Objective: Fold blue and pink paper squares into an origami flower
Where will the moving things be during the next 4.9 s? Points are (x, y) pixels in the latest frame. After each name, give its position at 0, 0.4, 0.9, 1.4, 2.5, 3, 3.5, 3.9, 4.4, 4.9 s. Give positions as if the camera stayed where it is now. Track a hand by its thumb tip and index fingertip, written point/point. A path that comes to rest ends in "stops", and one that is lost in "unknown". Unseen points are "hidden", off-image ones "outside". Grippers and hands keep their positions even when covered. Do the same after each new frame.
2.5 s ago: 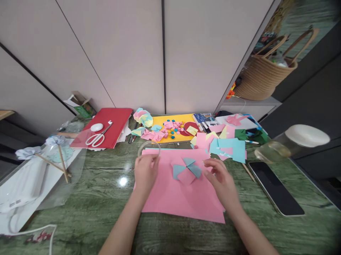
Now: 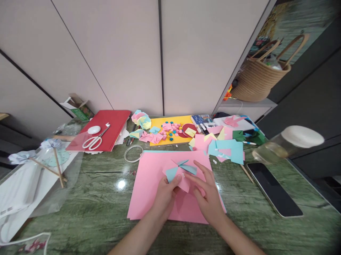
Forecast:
pink and blue origami flower: (181, 174) (177, 174) (181, 178) (181, 175) (189, 177) (188, 177) (188, 177) (187, 175) (183, 172) (182, 170)
left hand: (180, 176)/(182, 172) (180, 176)/(176, 167) (181, 179)/(175, 170) (179, 175)/(178, 169) (187, 181)/(184, 169) (186, 180)/(182, 167) (185, 179)/(181, 167) (185, 180)/(183, 169) (182, 178)/(178, 169) (184, 181)/(175, 175)
right hand: (197, 186)/(184, 175) (194, 190)/(180, 175) (196, 183)/(183, 175) (196, 181)/(202, 182) (191, 177)/(186, 174) (191, 178)/(186, 171) (191, 178)/(187, 171) (190, 179)/(185, 175) (194, 182)/(191, 180) (192, 180)/(190, 179)

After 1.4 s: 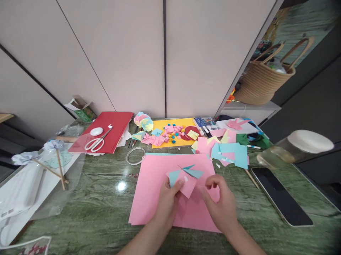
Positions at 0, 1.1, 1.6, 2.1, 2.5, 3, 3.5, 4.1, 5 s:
pink and blue origami flower: (185, 179) (193, 182) (192, 181) (192, 182) (191, 180) (186, 177) (185, 175) stops
left hand: (183, 180)/(181, 173) (191, 186)/(188, 173) (190, 185)/(185, 171) (189, 184)/(184, 171) (189, 184)/(186, 173) (186, 183)/(182, 173) (188, 186)/(179, 179) (191, 186)/(182, 181) (190, 187)/(182, 185)
right hand: (201, 186)/(207, 188) (195, 182)/(190, 178) (195, 182)/(190, 176) (195, 183)/(190, 176) (195, 184)/(189, 179) (198, 187)/(195, 185) (196, 185)/(194, 183) stops

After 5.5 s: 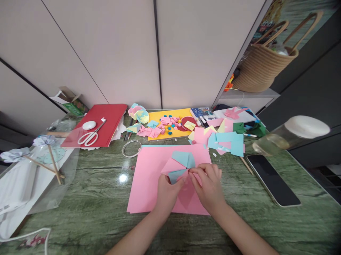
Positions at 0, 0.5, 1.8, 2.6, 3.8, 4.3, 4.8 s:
left hand: (186, 177)/(180, 177) (185, 177)/(177, 177) (187, 177)/(185, 174) (188, 178)/(188, 172) (186, 177)/(185, 171) (187, 177)/(186, 172) (185, 175)/(185, 169)

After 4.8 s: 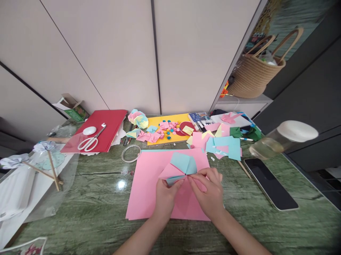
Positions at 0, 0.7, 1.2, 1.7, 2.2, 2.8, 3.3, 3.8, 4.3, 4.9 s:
pink and blue origami flower: (178, 168) (179, 169) (178, 168) (178, 172) (177, 174) (176, 173) (180, 173) (178, 169) (176, 173) (173, 175)
small white piece of tape backing: hidden hidden (189, 175) (233, 149) (227, 157) hidden hidden hidden hidden hidden
left hand: (184, 179)/(183, 173) (185, 180)/(185, 175) (182, 179)/(179, 175) (177, 176)/(176, 169) (176, 175)/(177, 168) (174, 172)/(176, 166) (183, 179)/(178, 167) (182, 179)/(175, 171) (174, 173)/(172, 166) (174, 174)/(169, 170)
right hand: (192, 177)/(190, 177) (191, 177)/(192, 181) (194, 177)/(193, 177) (235, 152)/(234, 154) (231, 157)/(229, 158) (190, 177)/(192, 165) (194, 176)/(192, 176) (191, 182)/(185, 181) (187, 182)/(184, 183) (184, 185)/(182, 184)

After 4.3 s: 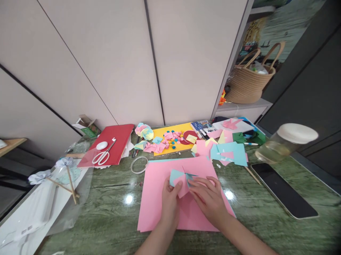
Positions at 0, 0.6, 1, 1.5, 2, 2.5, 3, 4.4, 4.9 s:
right hand: (194, 190)/(191, 191) (191, 193)/(189, 192) (193, 192)/(190, 191) (190, 185)/(188, 183) (195, 183)/(191, 181) (194, 184)/(192, 183) (193, 185)/(201, 172) (189, 190)/(186, 190) (189, 191)/(185, 191)

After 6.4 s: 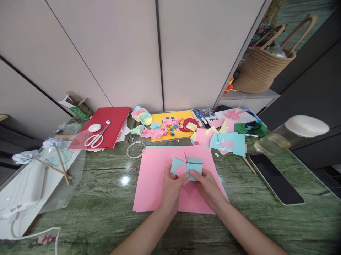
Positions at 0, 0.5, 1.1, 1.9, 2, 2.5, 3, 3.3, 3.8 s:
pink and blue origami flower: (186, 169) (183, 168) (182, 168) (192, 176) (191, 178) (191, 182) (191, 183) (192, 183) (189, 176)
left hand: (188, 174)/(179, 165) (184, 171)/(177, 162) (179, 167)/(176, 161) (178, 167)/(175, 166) (183, 171)/(179, 166) (185, 177)/(181, 174) (186, 176)/(185, 175) (186, 175)/(187, 175) (181, 176)/(187, 180)
right hand: (191, 171)/(188, 170) (189, 173)/(184, 169) (195, 168)/(191, 176) (198, 168)/(200, 174) (196, 170)/(199, 176) (192, 175)/(194, 177) (194, 174)/(193, 176) (195, 175)/(194, 177) (201, 178)/(193, 174)

